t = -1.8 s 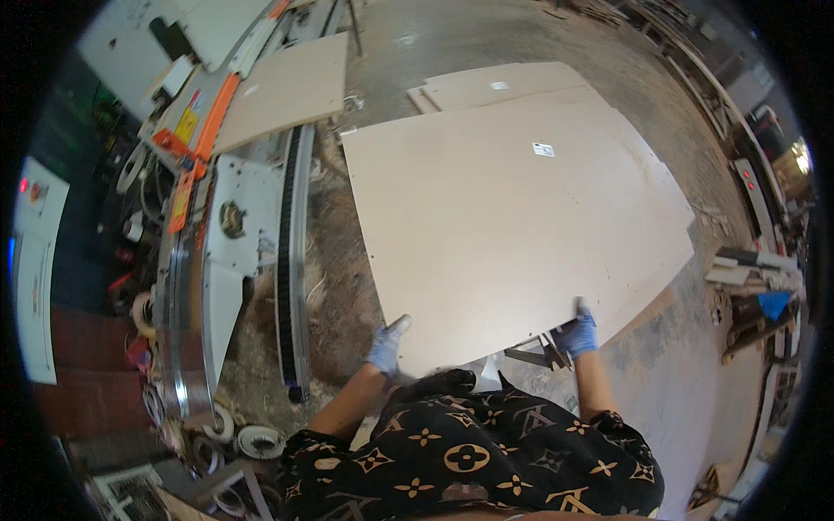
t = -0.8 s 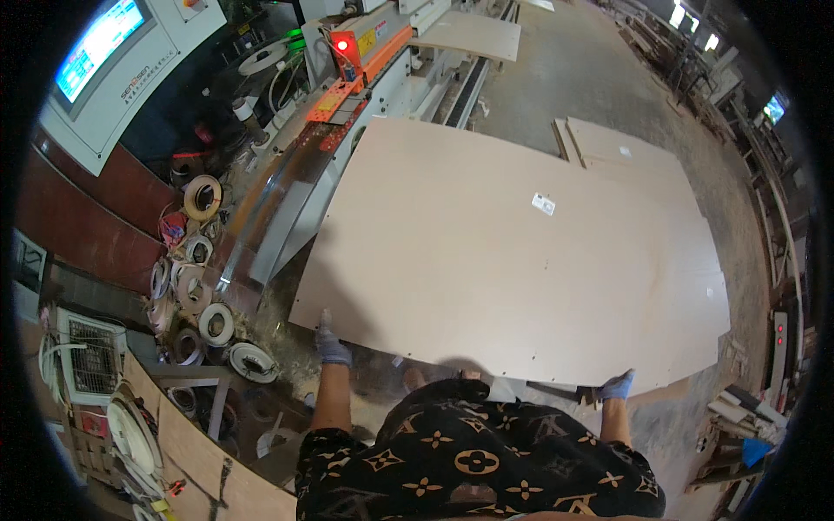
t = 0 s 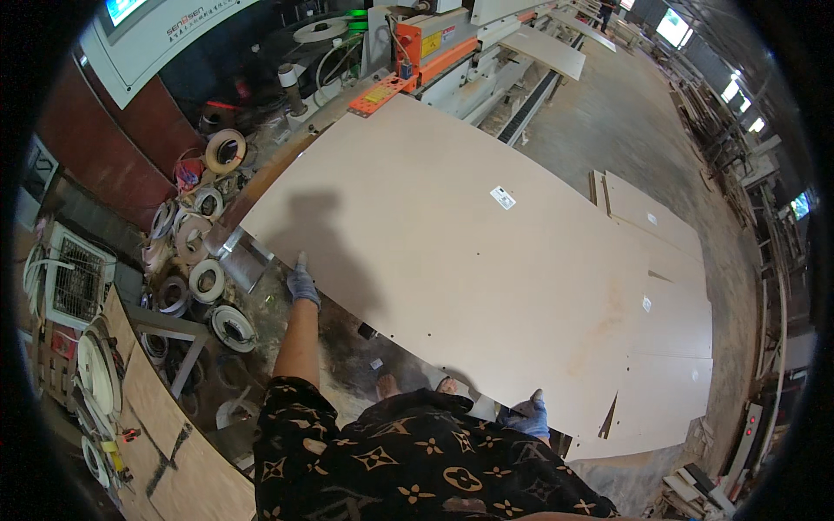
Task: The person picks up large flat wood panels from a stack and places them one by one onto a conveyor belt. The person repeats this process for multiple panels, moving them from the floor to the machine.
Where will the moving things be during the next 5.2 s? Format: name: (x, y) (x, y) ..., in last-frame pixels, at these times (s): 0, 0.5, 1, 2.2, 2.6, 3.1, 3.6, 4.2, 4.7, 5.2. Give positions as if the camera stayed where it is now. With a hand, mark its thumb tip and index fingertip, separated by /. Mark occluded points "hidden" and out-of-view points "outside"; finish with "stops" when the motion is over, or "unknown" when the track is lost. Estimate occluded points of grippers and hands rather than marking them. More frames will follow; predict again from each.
large wide wood panel: (450, 247) (471, 221) (529, 187) (579, 106) stops
narrow wood panel with corner holes: (667, 380) (667, 380) (667, 380) (673, 343) (617, 330) (547, 216) (476, 145) (520, 129) (571, 79) (571, 79)
narrow wood panel with end label: hidden (674, 300) (674, 300) (674, 300) (674, 300) (674, 300) (674, 300) (674, 300) (668, 289) (652, 260)
left hand: (300, 251)/(300, 253) (315, 218)/(325, 219) (367, 147)/(377, 155) (601, 354)/(597, 350) (538, 304)/(542, 300) (374, 197)/(390, 196) (374, 157)/(379, 161) (390, 124)/(404, 127) (453, 122)/(445, 120) (558, 256)/(557, 252)
right hand: (544, 388)/(522, 384) (561, 348)/(542, 343) (574, 275)/(566, 272) (598, 381)/(584, 378) (648, 408)/(640, 401) (601, 309)/(595, 302) (520, 229)/(502, 235) (533, 184)/(522, 187) (616, 318)/(607, 318) (591, 292)/(583, 292)

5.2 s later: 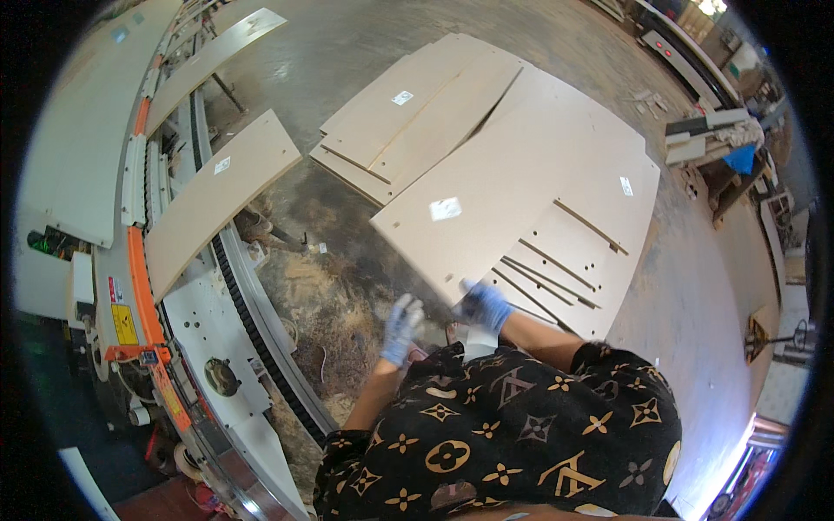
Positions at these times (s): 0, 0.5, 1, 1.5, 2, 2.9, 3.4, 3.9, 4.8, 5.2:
narrow wood panel with end label: (482, 180) (385, 302) (297, 366) (273, 357) (261, 276) (211, 63) stops
narrow grooved wood panel: (417, 107) (417, 107) (417, 107) (417, 107) (417, 107) (388, 164) (330, 266) (285, 345) (265, 318) (249, 249)
left hand: (410, 312)/(404, 298) (288, 412)/(291, 400) (266, 424)/(268, 413) (236, 418)/(239, 402) (200, 359)/(207, 347) (362, 288)/(354, 283) (274, 380)/(272, 376) (260, 412)/(260, 407) (212, 389)/(215, 375) (197, 350)/(197, 347)
right hand: (470, 278)/(464, 282) (531, 244)/(515, 244) (402, 337)/(396, 346) (362, 344)/(361, 358) (317, 281)/(317, 293) (375, 258)/(375, 250) (442, 185)/(427, 191) (391, 300)/(387, 304) (336, 315)/(331, 329) (446, 233)/(449, 221)

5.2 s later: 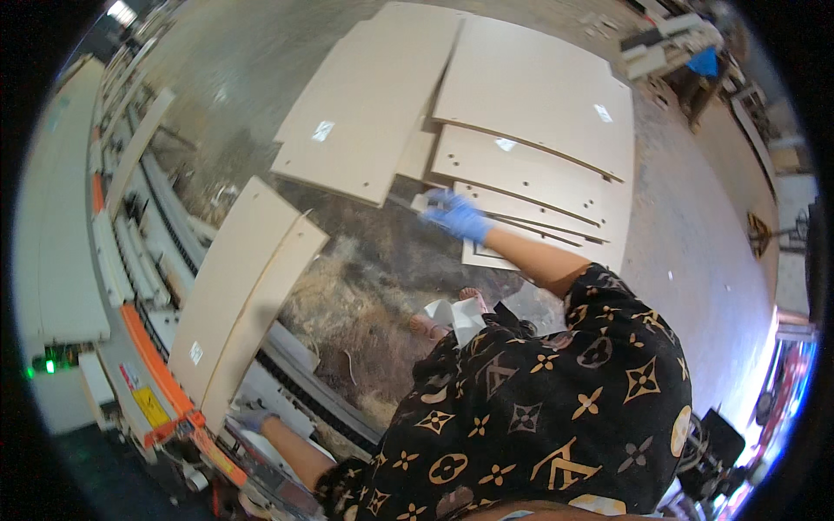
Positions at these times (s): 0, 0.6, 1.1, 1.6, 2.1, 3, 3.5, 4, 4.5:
narrow grooved wood panel: (241, 293) (140, 224) stops
square wood panel: (532, 94) (533, 93) (529, 131) (508, 206) (396, 371) (330, 448) (268, 385) (179, 314) (179, 314)
wide wood panel with drilled holes: (515, 167) (515, 167) (515, 167) (515, 167) (515, 167) (515, 167) (515, 167) (533, 126) (525, 154)
left hand: (227, 406)/(226, 402) (343, 316)/(335, 309) (532, 239)/(516, 236) (464, 323)/(464, 317) (422, 488)/(418, 477) (368, 505)/(364, 489) (293, 476)/(293, 458) (347, 413)/(333, 406) (483, 298)/(469, 288)
right hand: (430, 219)/(429, 204) (606, 173)/(604, 182) (595, 207)/(595, 201) (616, 183)/(622, 181) (514, 248)/(507, 250) (430, 385)/(416, 386) (365, 367)/(365, 358) (578, 218)/(580, 205) (542, 272)/(534, 265)

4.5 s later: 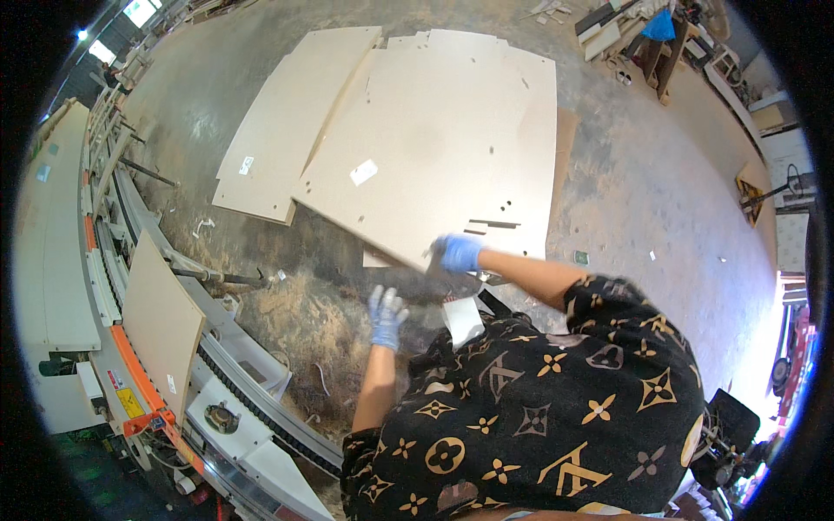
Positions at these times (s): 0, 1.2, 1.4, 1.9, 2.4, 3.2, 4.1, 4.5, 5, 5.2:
wide wood panel with drilled holes: (404, 150) (298, 427) (290, 455) (256, 437) (216, 374) (116, 199) stops
squarish wood panel with drilled holes: hidden (442, 177) (442, 177) (442, 177) (442, 177) (415, 175) (292, 394) (242, 488) (214, 502) (190, 458)
left hand: (385, 297)/(378, 289) (328, 505)/(324, 496) (325, 501)/(322, 494) (291, 492)/(288, 476) (225, 449)/(228, 439) (392, 293)/(392, 285) (338, 456)/(338, 444) (312, 505)/(308, 494) (297, 495)/(295, 482) (275, 478)/(274, 464)
right hand: (441, 265)/(436, 259) (395, 260)/(394, 264) (371, 329)/(368, 335) (334, 338)/(335, 346) (260, 291)/(267, 288) (478, 265)/(479, 271) (387, 240)/(398, 242) (307, 362)/(310, 361) (298, 415)/(303, 412) (269, 403)/(276, 401)

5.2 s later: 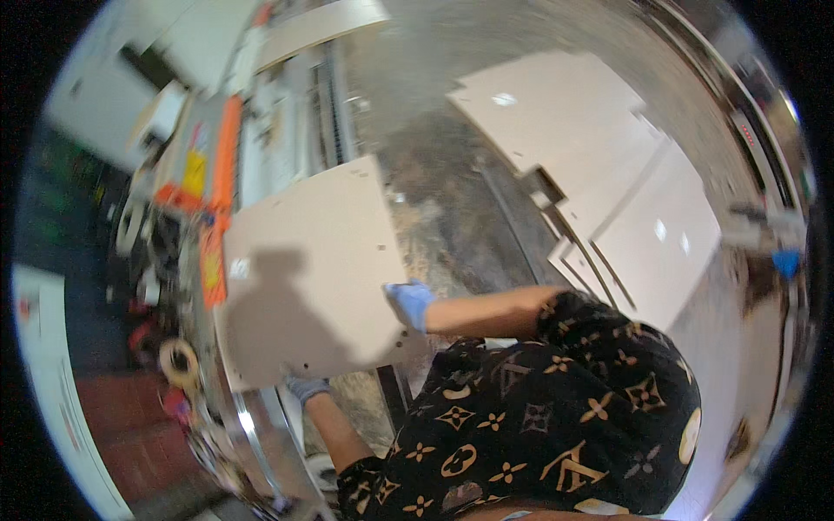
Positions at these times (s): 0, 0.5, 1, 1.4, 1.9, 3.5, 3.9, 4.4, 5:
squarish wood panel with drilled holes: (313, 274) (335, 192) (534, 69) (534, 69) (534, 69) (534, 69) (534, 69) hidden hidden
long narrow wood panel: (652, 221) (652, 221) (651, 210) (633, 192) (632, 209) (365, 236) (377, 160) (367, 41) (367, 41)
large wood panel with pencil mark: hidden (689, 262) (689, 262) (689, 262) (689, 262) (689, 262) (689, 262) (655, 222) (666, 240)
left hand: (283, 358)/(292, 342) (265, 292)/(269, 287) (448, 236)/(431, 222) (569, 235)/(558, 230) (558, 255)/(546, 251) (278, 292)/(280, 288) (256, 217)/(263, 217) (472, 245)/(467, 236) (604, 325)/(596, 323)
right hand: (384, 287)/(384, 290) (506, 225)/(509, 221) (627, 281)/(639, 283) (605, 288)/(602, 283) (648, 268)/(642, 271) (455, 250)/(446, 253) (430, 184)/(420, 195) (647, 325)/(649, 332) (627, 352)/(617, 354)

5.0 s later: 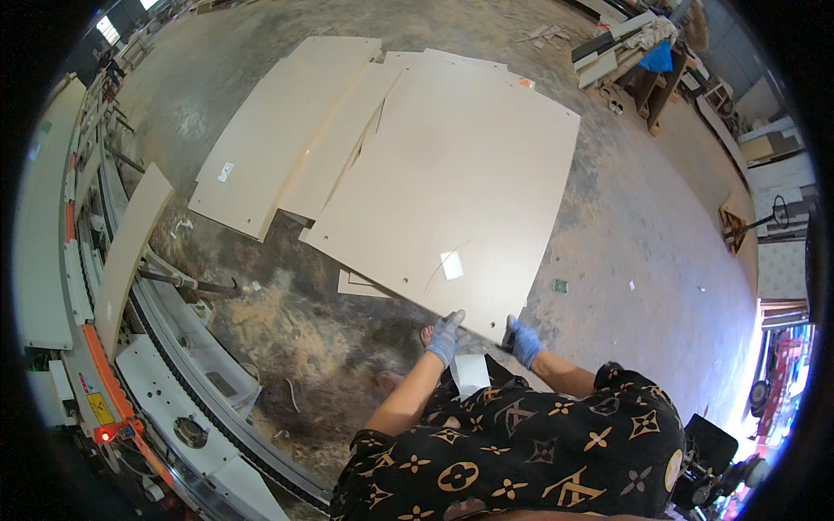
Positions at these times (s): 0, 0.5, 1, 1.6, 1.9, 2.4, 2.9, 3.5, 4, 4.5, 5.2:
large wood panel with pencil mark: (450, 189) (436, 262) (358, 416) outside outside (248, 491) (212, 401) (128, 329) stops
long narrow wood panel with corner holes: hidden (425, 300) (425, 300) (425, 300) (425, 300) (425, 300) (425, 300) (408, 225) (401, 308) (351, 386) (203, 459)
left hand: (459, 313)/(455, 311) (374, 368)/(378, 358) (293, 489)/(296, 482) outside outside (275, 515)/(275, 507) (220, 490)/(224, 477) (300, 431)/(295, 426) (387, 380)/(387, 371) (310, 455)/(306, 447) (244, 482)/(243, 471)
right hand: (511, 314)/(503, 321) (549, 274)/(532, 272) (529, 354)/(510, 349) (440, 453)/(430, 438) (398, 462)/(393, 453) (340, 453)/(340, 444) (265, 418)/(268, 421) (451, 297)/(444, 284) (409, 381)/(404, 373) (486, 249)/(474, 250) (318, 360)/(319, 358)

